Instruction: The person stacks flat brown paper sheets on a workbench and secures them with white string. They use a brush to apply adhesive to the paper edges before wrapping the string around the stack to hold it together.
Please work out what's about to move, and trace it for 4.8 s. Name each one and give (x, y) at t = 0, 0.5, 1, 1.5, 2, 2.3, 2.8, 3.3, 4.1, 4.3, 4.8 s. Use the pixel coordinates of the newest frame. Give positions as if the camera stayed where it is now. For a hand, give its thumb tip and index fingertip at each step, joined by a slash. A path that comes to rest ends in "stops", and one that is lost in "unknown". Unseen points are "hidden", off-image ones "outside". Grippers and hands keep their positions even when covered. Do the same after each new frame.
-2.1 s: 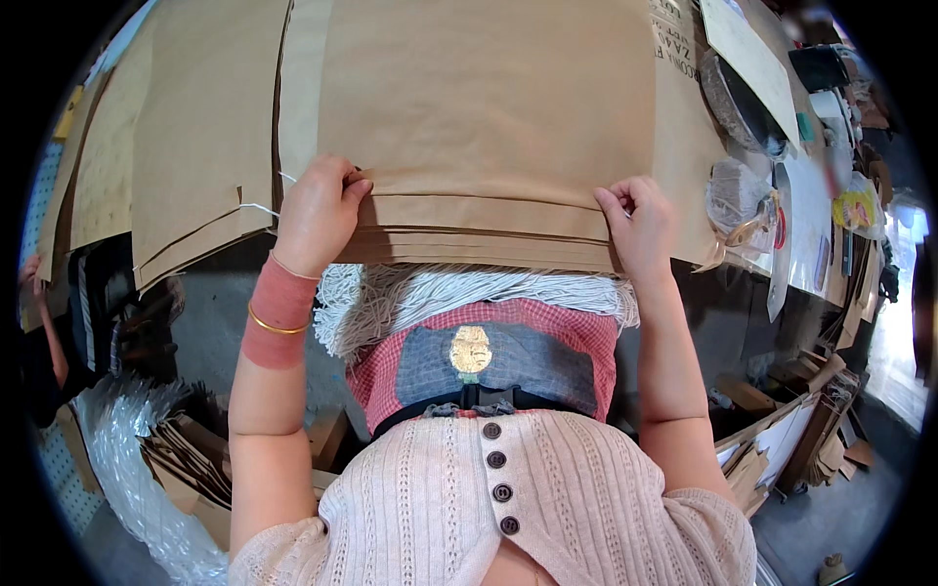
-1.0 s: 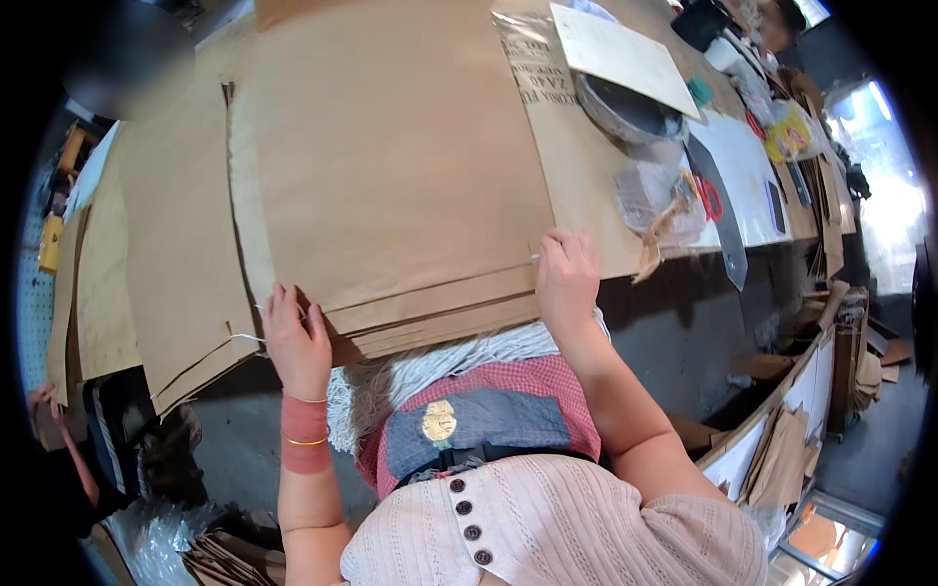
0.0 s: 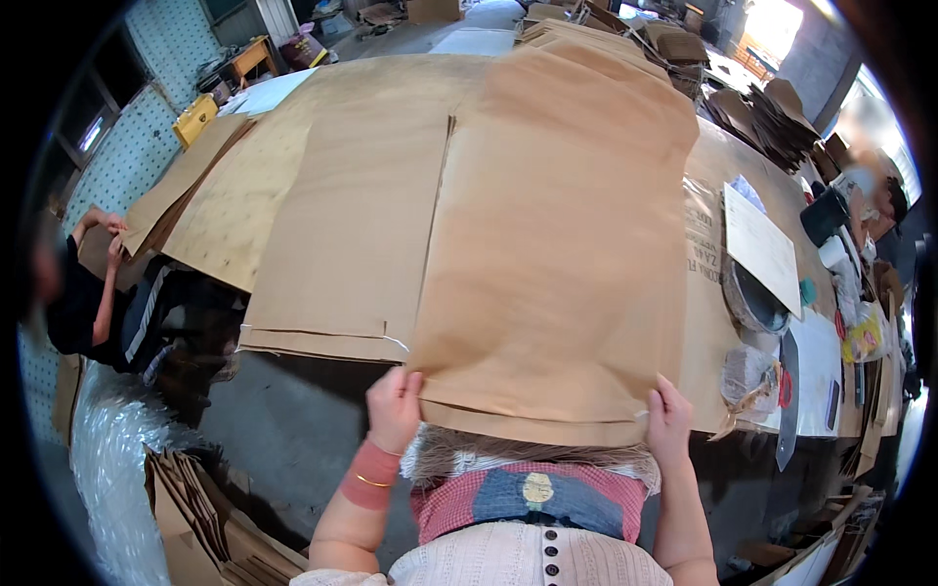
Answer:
brown paper sheet: (554, 249) (343, 216) (412, 256) stops
wooden-handled glue brush: (753, 396) (753, 396) (767, 378) (686, 420) (612, 370) (648, 383) (758, 391) (752, 370) stops
white string: hidden hidden hidden hidden (502, 415) (496, 412) (483, 412) (526, 475) (572, 376) stops
left hand: (410, 372)/(405, 382) (226, 304)/(228, 309) (483, 458)/(486, 453) (482, 455)/(480, 450) (475, 408)/(478, 396) (469, 403)/(474, 396) (464, 404)/(461, 404) (491, 488)/(488, 489) (464, 354)/(461, 353) (452, 356)/(448, 353) (473, 378)/(496, 364)
right hand: (647, 392)/(649, 373) (408, 349)/(409, 336) (765, 395)/(761, 371) (681, 402)/(681, 402) (603, 362)/(609, 374) (649, 366)/(658, 374) (763, 376)/(760, 376) (725, 396)/(721, 373) (659, 391)/(666, 385) (658, 401)/(667, 395) (652, 397)/(655, 389)

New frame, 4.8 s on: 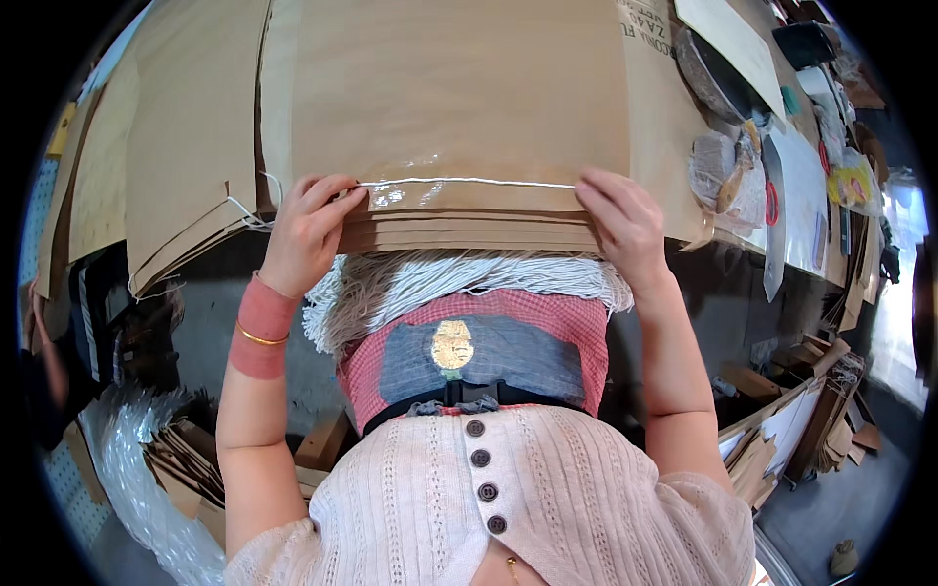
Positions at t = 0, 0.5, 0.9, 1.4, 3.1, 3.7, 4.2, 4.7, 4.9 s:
brown paper sheet: (462, 88) (459, 86) (464, 72) (465, 37) (189, 122) (200, 46) stops
wooden-handled glue brush: (739, 170) (739, 170) (739, 170) (739, 170) (739, 170) (732, 164) (767, 100) (775, 98) (788, 93)
left hand: (338, 213)/(360, 186) (343, 176)/(329, 169) (397, 225)/(338, 153) (329, 186)/(306, 151) (141, 242)/(129, 240) (429, 229)/(428, 201) (436, 313)/(441, 294) (392, 305)/(392, 299) (385, 311)/(387, 310)
right hand: (597, 194)/(599, 184) (584, 171)/(593, 153) (540, 201)/(594, 149) (601, 184)/(623, 164) (437, 218)/(413, 185) (729, 205)/(730, 170) (757, 89)/(760, 102) (769, 79)/(776, 100) (803, 75)/(807, 95)

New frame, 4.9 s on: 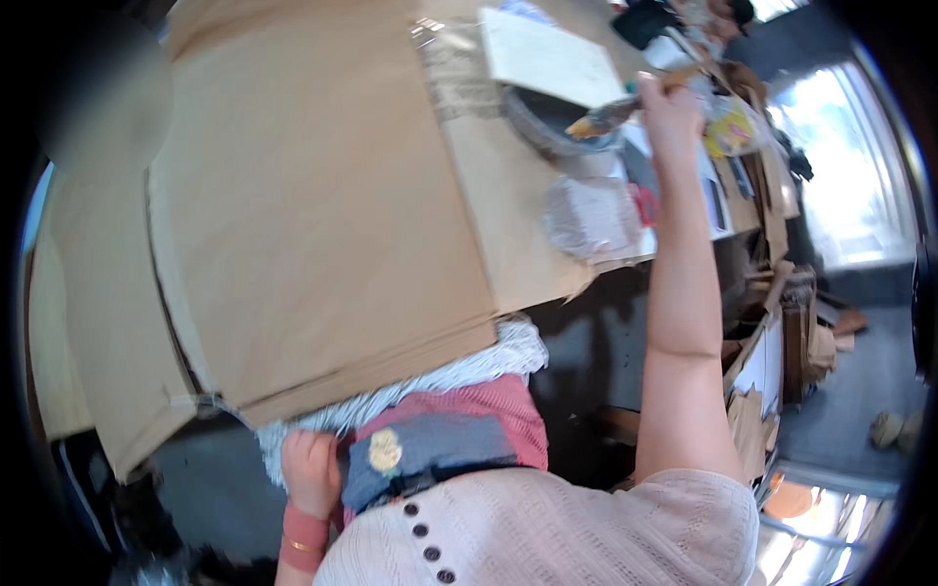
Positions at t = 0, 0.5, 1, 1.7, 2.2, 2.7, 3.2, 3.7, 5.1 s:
wooden-handled glue brush: (630, 105) (315, 382) (320, 351) (637, 204) (616, 228) stops
white string: hidden (299, 408) (310, 388) (308, 396) (360, 483) (367, 312) (370, 321) (377, 317) hidden
left hand: (332, 444)/(332, 443) (277, 427)/(273, 421) (287, 408)/(285, 406) (281, 416)/(279, 418) (240, 529)/(237, 535) (249, 352)/(246, 354) (247, 362)/(242, 362) (261, 378)/(269, 353) (260, 355)/(226, 327)
right hand: (640, 78)/(651, 96) (318, 381)/(304, 363) (317, 354)/(313, 340) (639, 206)/(639, 190) (466, 430)/(445, 428) (481, 278)/(484, 273) (478, 295)/(503, 285) (479, 295)/(504, 289) (480, 274)/(504, 245)

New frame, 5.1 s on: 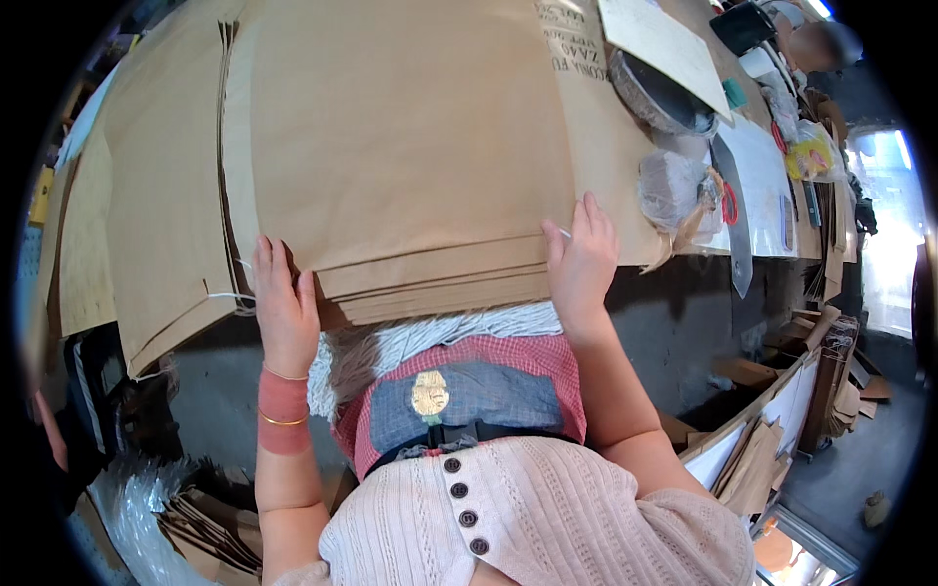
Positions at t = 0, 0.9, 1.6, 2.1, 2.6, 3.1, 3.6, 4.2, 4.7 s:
brown paper sheet: (407, 129) (151, 201) (160, 237) stops
wooden-handled glue brush: (698, 209) (698, 209) (701, 211) (599, 276) (353, 249) (548, 205) (701, 190) stops
white string: hidden hidden hidden hidden (353, 319) (355, 318) (377, 375) (445, 260) (429, 247)
left hand: (308, 272)/(276, 239) (118, 348)/(127, 352) (382, 375)/(379, 368) (370, 377)/(371, 378) (333, 331)/(328, 327) (326, 327)/(322, 325) (346, 407)/(346, 407) (266, 295)/(265, 290) (285, 272)/(282, 261)
right hand: (555, 227)/(583, 202) (250, 268)/(244, 228) (705, 229)/(696, 199) (608, 249)/(603, 253) (338, 240)/(351, 246) (534, 192)/(554, 206) (704, 207)/(702, 189) (602, 249)/(600, 237) (556, 242)/(568, 238)

